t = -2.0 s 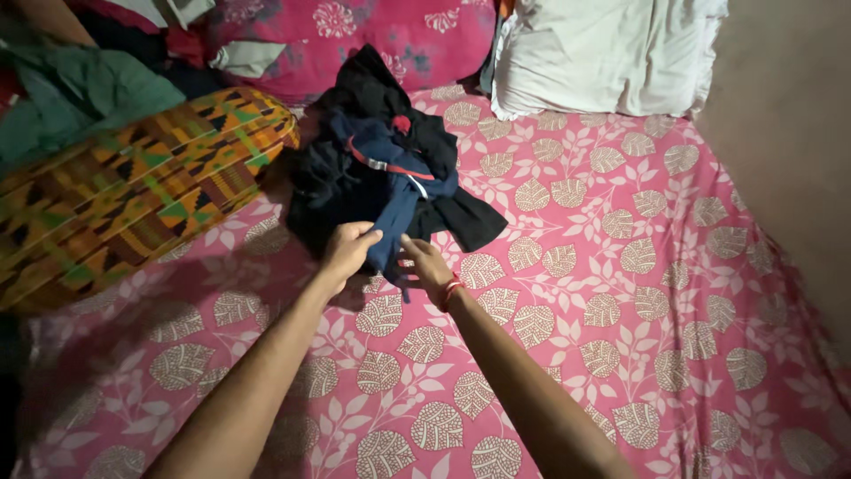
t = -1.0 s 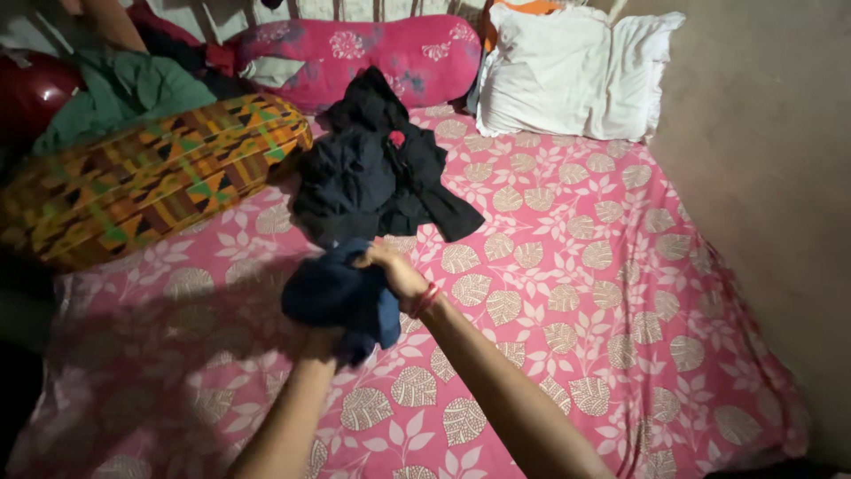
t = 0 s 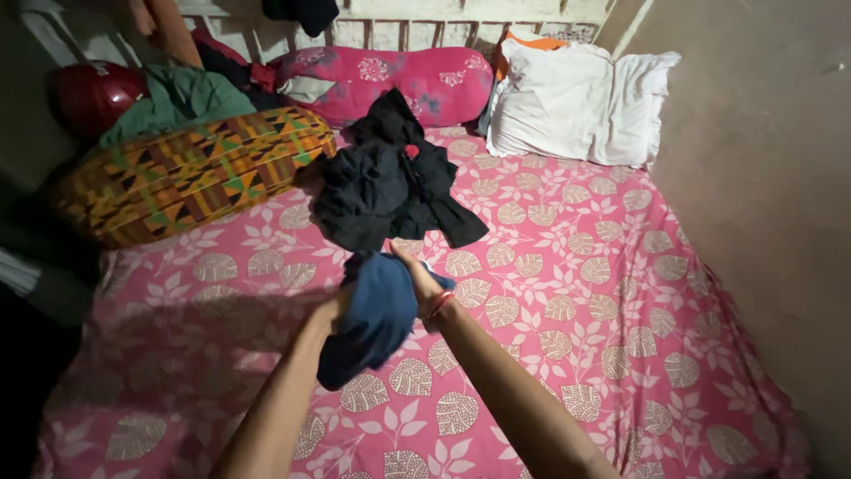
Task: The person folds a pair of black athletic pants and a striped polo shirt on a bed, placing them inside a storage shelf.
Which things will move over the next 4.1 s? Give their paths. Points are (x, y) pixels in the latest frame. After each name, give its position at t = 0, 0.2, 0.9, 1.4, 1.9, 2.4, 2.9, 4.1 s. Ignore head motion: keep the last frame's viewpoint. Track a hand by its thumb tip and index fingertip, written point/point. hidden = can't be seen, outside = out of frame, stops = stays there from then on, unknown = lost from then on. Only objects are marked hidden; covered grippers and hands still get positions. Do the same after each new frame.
navy blue polo shirt: (372, 317) (380, 326) (365, 292) (349, 297) (363, 346) (323, 294) (327, 275) (346, 328)
left hand: (378, 301)/(385, 285) (362, 307)/(369, 289) (291, 236)/(325, 232) (212, 237)/(221, 246) (273, 278)/(283, 279) (195, 255)/(191, 252) (180, 247)/(174, 243) (227, 378)/(224, 379)
right hand: (397, 244)/(369, 267) (389, 252)/(373, 263) (410, 262)/(406, 258) (484, 253)/(473, 249) (454, 262)/(448, 246) (450, 252)/(451, 260) (461, 240)/(460, 239) (462, 341)/(462, 337)

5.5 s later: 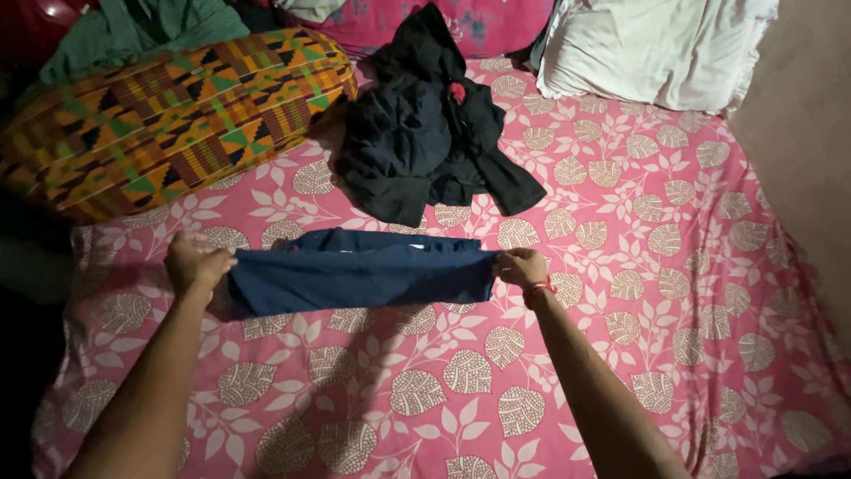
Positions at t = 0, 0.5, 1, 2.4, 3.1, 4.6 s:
navy blue polo shirt: (366, 275) (367, 264) (371, 269) (393, 271) (376, 281) (356, 271)
left hand: (231, 249)/(208, 239) (276, 271)/(231, 262) (295, 278)/(281, 277) (364, 314)/(349, 300) (338, 302)/(342, 308) (328, 277)/(313, 264)
right hand: (503, 254)/(498, 256) (478, 270)/(482, 258) (460, 311)/(459, 291) (447, 261)/(458, 247) (354, 324)/(365, 280) (374, 291)/(388, 254)

